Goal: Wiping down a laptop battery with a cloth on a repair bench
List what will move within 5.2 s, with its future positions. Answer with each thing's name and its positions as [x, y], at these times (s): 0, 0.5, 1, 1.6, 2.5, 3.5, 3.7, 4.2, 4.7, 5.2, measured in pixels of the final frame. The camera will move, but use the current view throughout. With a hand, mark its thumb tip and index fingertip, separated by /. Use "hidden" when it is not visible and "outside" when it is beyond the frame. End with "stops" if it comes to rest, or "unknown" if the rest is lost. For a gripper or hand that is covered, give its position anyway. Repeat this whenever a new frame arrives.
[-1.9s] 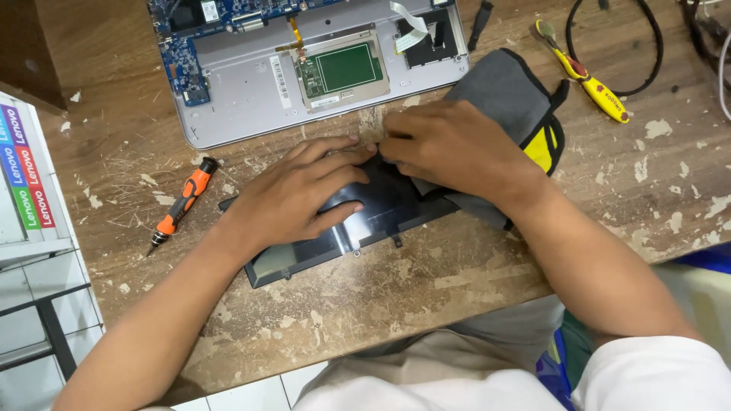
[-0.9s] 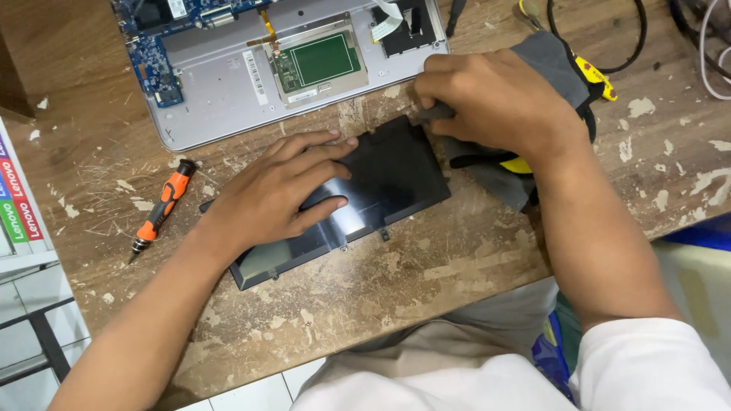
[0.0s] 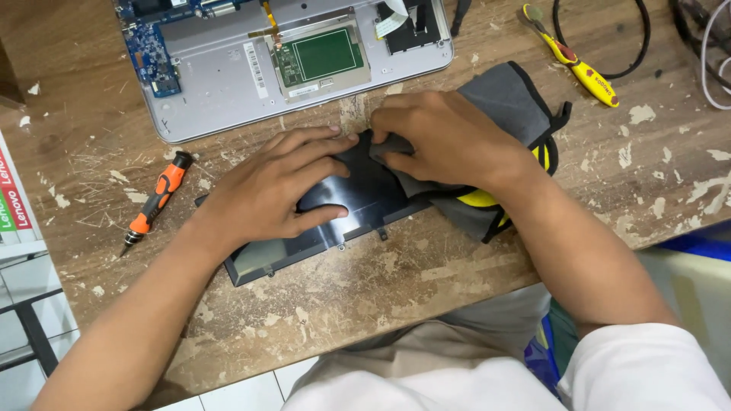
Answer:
grey and yellow cloth: [489, 148] [488, 144] [485, 149] [493, 143] [492, 148] [486, 141] [485, 142] [494, 140] [482, 140] [519, 142]
left hand: [348, 216]/[345, 175] [348, 230]/[345, 173] [344, 206]/[347, 170] [344, 205]/[344, 173] [344, 204]/[344, 174] [344, 207]/[348, 155] stops
right hand: [389, 156]/[382, 142] [403, 115]/[403, 109] [399, 111]/[403, 107] [401, 118]/[404, 109] [401, 108]/[408, 105] [391, 150]/[391, 129] [397, 152]/[392, 133] [401, 147]/[395, 126] [387, 151]/[384, 135] [440, 124]/[446, 97]

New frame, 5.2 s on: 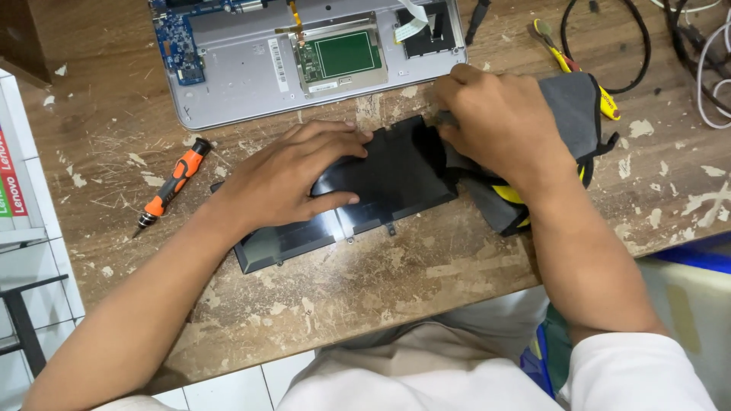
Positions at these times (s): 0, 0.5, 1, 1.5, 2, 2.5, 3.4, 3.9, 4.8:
grey and yellow cloth: [525, 148] [472, 173] [428, 189] [401, 197] [404, 193] [351, 210] [401, 184] [397, 201] [404, 206]
flat black laptop battery: [336, 196] [332, 202] [314, 212] [309, 214] [308, 209] [312, 209] [314, 205] [319, 205] [328, 207]
left hand: [357, 205]/[364, 156] [342, 180]/[355, 136] [274, 160]/[319, 136] [247, 145]/[325, 118] [250, 136]/[327, 124] [228, 115]/[319, 113] [223, 116]/[322, 117] [232, 117]/[323, 116] [234, 119]/[323, 118]
right hand: [450, 128]/[457, 102] [391, 149]/[392, 133] [338, 166]/[345, 153] [309, 185]/[306, 169] [324, 222]/[321, 213] [259, 231]/[263, 249] [308, 183]/[310, 176] [310, 178]/[314, 181] [308, 189]/[318, 193]

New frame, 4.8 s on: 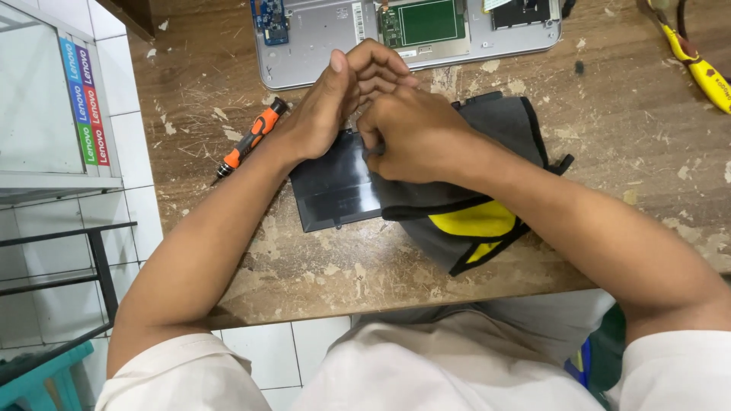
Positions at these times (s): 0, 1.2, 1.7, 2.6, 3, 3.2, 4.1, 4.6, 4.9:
grey and yellow cloth: [471, 180] [439, 165] [390, 158] [387, 166] [419, 170] [463, 166] [584, 124] [615, 129] [601, 126]
flat black laptop battery: [402, 166] [384, 159] [367, 165] [374, 167] [385, 165] [391, 163] [401, 158] [408, 159] [408, 159]
left hand: [334, 62]/[405, 77] [309, 39]/[400, 79] [303, 41]/[397, 80] [305, 40]/[396, 98] [337, 57]/[402, 91] [364, 74]/[399, 92] [396, 123]/[400, 91] stops
right hand: [374, 154]/[385, 158] [375, 163]/[358, 146] [315, 155]/[312, 157] [305, 226]/[311, 218] [329, 209]/[334, 206] [365, 199]/[370, 199] [481, 131]/[485, 124] [517, 125]/[527, 117] [493, 129]/[499, 125]

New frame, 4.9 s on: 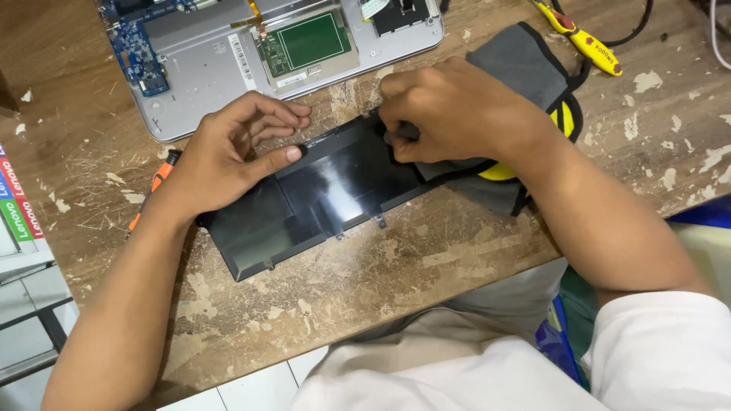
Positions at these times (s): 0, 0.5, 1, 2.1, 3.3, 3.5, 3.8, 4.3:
grey and yellow cloth: [503, 116] [479, 126] [497, 123] [492, 99] [505, 89] [507, 89] [509, 89] [485, 97]
left hand: [297, 157]/[294, 128] [298, 157]/[297, 125] [299, 159]/[296, 126] [300, 156]/[296, 126] [364, 239]/[358, 144] [356, 231]/[355, 142] [345, 234]/[357, 144] [344, 232]/[357, 147]
right hand: [406, 138]/[410, 133] [364, 140]/[368, 133] [424, 85]/[424, 80] [400, 121]/[393, 107] [415, 110]/[410, 91] [415, 108]/[411, 89] [411, 119]/[409, 100] [387, 144]/[381, 132]

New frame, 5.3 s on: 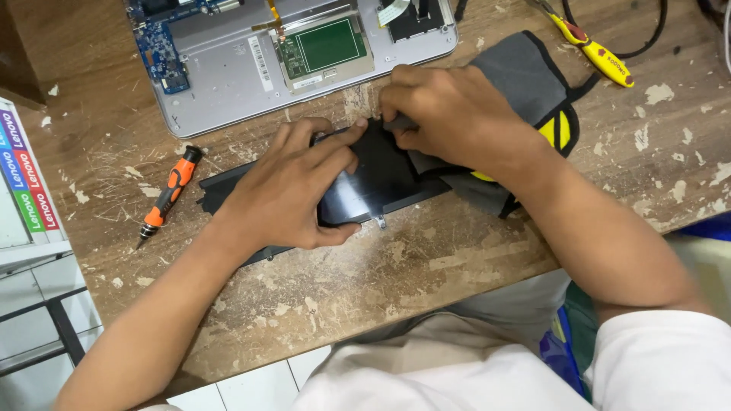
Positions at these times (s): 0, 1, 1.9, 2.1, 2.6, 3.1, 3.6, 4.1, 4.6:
grey and yellow cloth: [503, 120] [521, 112] [480, 121] [495, 128] [481, 123] [484, 114] [500, 111] [524, 118] [509, 119]
right hand: [407, 139]/[398, 116] [434, 122]/[430, 108] [389, 139]/[386, 123] [410, 131]/[407, 116] [386, 138]/[388, 124] [385, 135]/[385, 127] [401, 135]/[398, 119] [429, 126]/[427, 115] [414, 105]/[414, 92]

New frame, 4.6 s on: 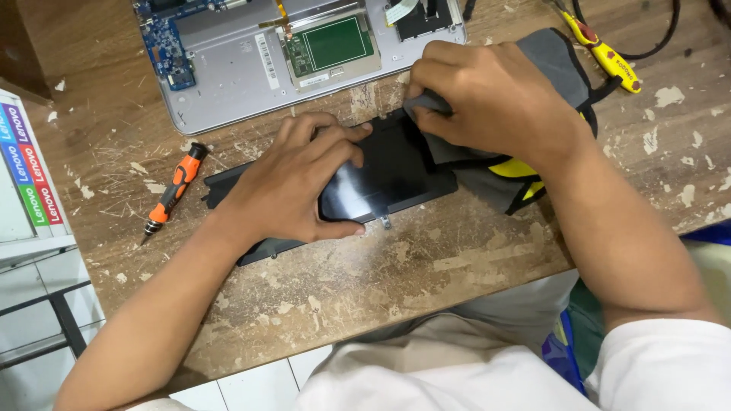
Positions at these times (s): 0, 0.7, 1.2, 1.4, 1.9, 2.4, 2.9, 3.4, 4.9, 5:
grey and yellow cloth: [516, 120] [523, 128] [502, 128] [494, 128] [488, 133] [499, 137] [508, 132] [504, 132] stops
left hand: [358, 238]/[356, 169] [359, 236]/[357, 163] [359, 237]/[357, 163] [359, 238]/[361, 161] [359, 236]/[363, 153] stops
right hand: [420, 104]/[420, 91] [441, 82]/[444, 73] [405, 113]/[408, 98] [387, 133]/[383, 121] [386, 124]/[385, 114] [414, 97]/[417, 94] [423, 92]/[422, 89] [412, 92]/[416, 91] [399, 111]/[400, 104] [414, 102]/[417, 90]

